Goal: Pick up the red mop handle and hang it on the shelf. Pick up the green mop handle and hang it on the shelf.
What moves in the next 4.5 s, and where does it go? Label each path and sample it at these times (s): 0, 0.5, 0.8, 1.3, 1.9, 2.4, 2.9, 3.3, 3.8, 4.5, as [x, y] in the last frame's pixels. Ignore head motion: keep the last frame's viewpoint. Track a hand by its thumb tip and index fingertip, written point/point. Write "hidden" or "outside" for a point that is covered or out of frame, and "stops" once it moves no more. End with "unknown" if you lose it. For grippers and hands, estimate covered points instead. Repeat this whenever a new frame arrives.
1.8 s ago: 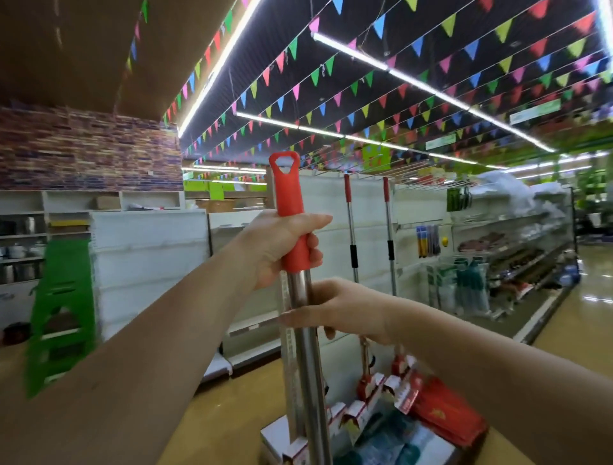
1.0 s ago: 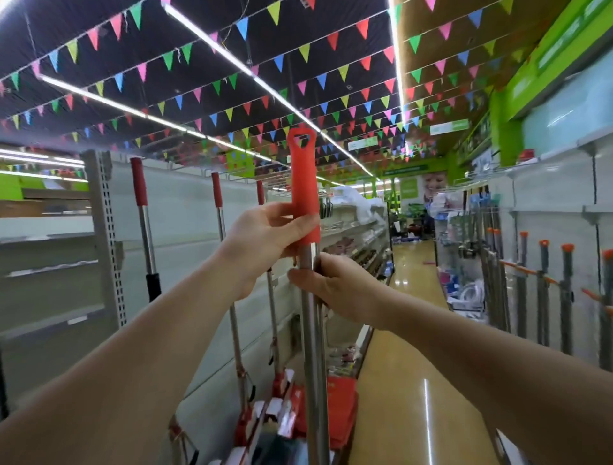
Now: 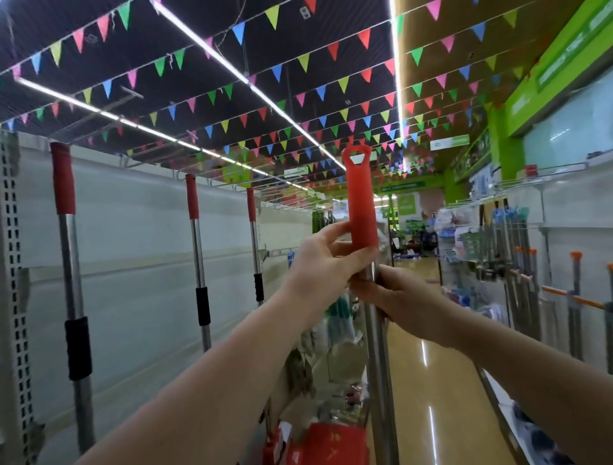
red-handled steel mop: [374, 316] [273, 262] [227, 251] [177, 244] [160, 227] [144, 222] [117, 229] [87, 238] [82, 242] [107, 256]
left hand: [378, 249]/[374, 220] [281, 206]/[275, 191] [234, 200]/[231, 188] [178, 197]/[173, 184] [159, 167]/[145, 159] [142, 164]/[124, 156] [113, 180]/[104, 175] [92, 188]/[82, 188] [84, 196]/[72, 189] [0, 309]/outside
right hand: [342, 276]/[342, 291] [258, 227]/[266, 245] [210, 219]/[220, 236] [156, 216]/[164, 234] [136, 189]/[144, 210] [123, 184]/[139, 203] [93, 196]/[116, 213] [74, 214]/[84, 215] [69, 218]/[89, 222] [27, 333]/[6, 310]

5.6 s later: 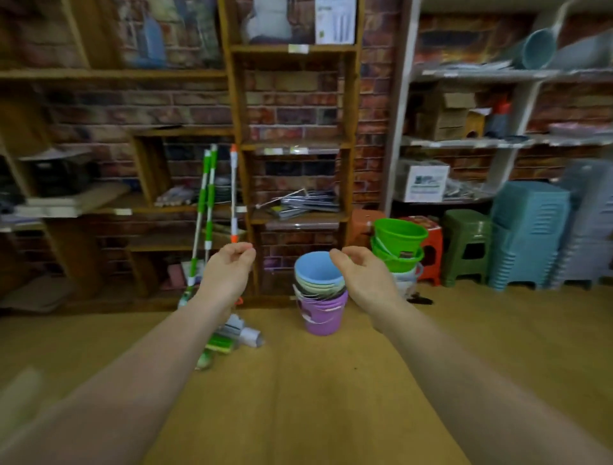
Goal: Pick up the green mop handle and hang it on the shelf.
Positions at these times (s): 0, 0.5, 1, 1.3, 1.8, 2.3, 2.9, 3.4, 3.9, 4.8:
green-handled mop with white tip: [198, 244] [198, 244] [198, 244] [198, 244] [198, 244] [198, 244] [198, 244] [225, 228] [213, 227] [197, 229]
left hand: [250, 242]/[251, 240] [211, 211]/[211, 210] [190, 201]/[190, 200] [177, 181]/[178, 181] [181, 169]/[183, 171] [182, 168]/[186, 171] [202, 172]/[204, 174] [212, 170]/[212, 172] [197, 171]/[198, 168] [164, 172]/[163, 172]
right hand: [331, 246]/[338, 246] [289, 204]/[291, 207] [239, 192]/[241, 196] [211, 175]/[213, 179] [200, 166]/[202, 169] [191, 165]/[192, 170] [202, 163]/[206, 165] [207, 164]/[212, 164] [186, 159]/[193, 159] [149, 160]/[150, 158]

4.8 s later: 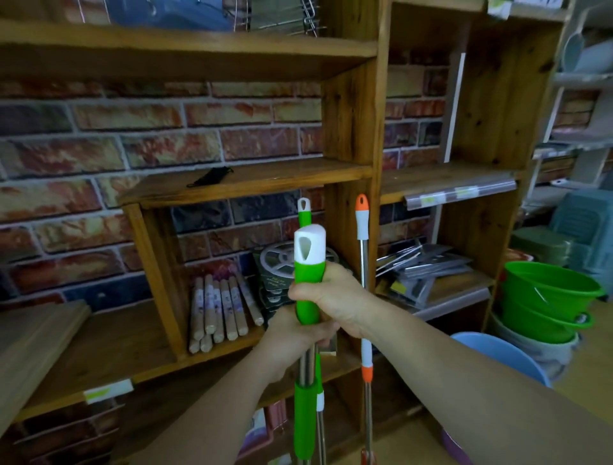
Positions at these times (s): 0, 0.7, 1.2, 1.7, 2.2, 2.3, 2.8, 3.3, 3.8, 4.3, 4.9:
green-handled mop with white tip: [306, 383] [394, 361] [554, 349] outside outside hidden hidden hidden hidden hidden hidden
left hand: [338, 324]/[335, 325] [511, 298]/[490, 309] outside outside unknown
right hand: [288, 297]/[293, 290] [415, 228]/[422, 225] outside outside unknown

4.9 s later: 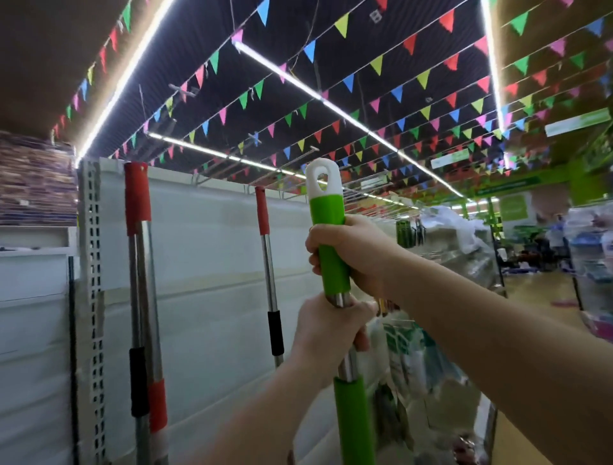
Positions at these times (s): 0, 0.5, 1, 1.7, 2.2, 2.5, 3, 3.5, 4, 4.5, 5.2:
green-handled mop with white tip: [347, 364] [324, 303] [307, 269] [274, 257] [258, 264] [249, 264] [243, 270] [249, 287] [249, 287] hidden hidden
left hand: [375, 304]/[367, 314] [351, 251]/[350, 260] [338, 221]/[337, 229] [319, 210]/[317, 215] [298, 220]/[295, 224] [287, 226]/[283, 230] [281, 230]/[268, 229] [283, 256]/[269, 255] [244, 344]/[246, 339] unknown
right hand: [303, 245]/[308, 241] [319, 219]/[323, 215] [312, 200]/[316, 200] [295, 193]/[299, 194] [277, 202]/[276, 203] [269, 208]/[270, 212] [265, 211]/[264, 216] [272, 235]/[268, 226] [252, 322]/[238, 322] outside unknown

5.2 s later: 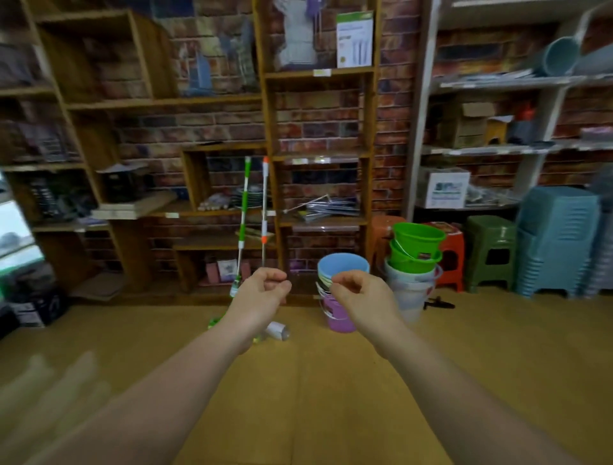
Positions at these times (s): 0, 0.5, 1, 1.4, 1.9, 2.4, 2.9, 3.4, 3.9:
green-handled mop with white tip: [241, 233] [241, 233] [241, 233] [241, 233] [241, 233] [241, 233] [241, 233] [256, 217] [251, 218]
left hand: [288, 277]/[288, 272] [269, 247]/[270, 245] [231, 212]/[233, 209] [231, 203]/[233, 200] [228, 191]/[229, 190] [235, 184]/[237, 185] [245, 187]/[245, 188] [251, 182]/[250, 183] [248, 183]/[247, 184]
right hand: [330, 282]/[326, 278] [311, 238]/[307, 237] [254, 208]/[253, 209] [249, 197]/[249, 197] [238, 187]/[239, 188] [241, 181]/[243, 182] [247, 183]/[249, 184] [250, 179]/[252, 180] [248, 174]/[252, 174]

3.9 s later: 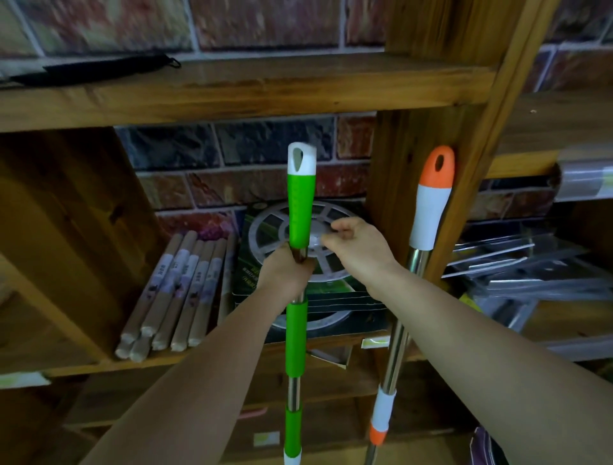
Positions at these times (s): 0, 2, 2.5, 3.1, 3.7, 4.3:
green-handled mop with white tip: [296, 321] outside hidden hidden hidden hidden

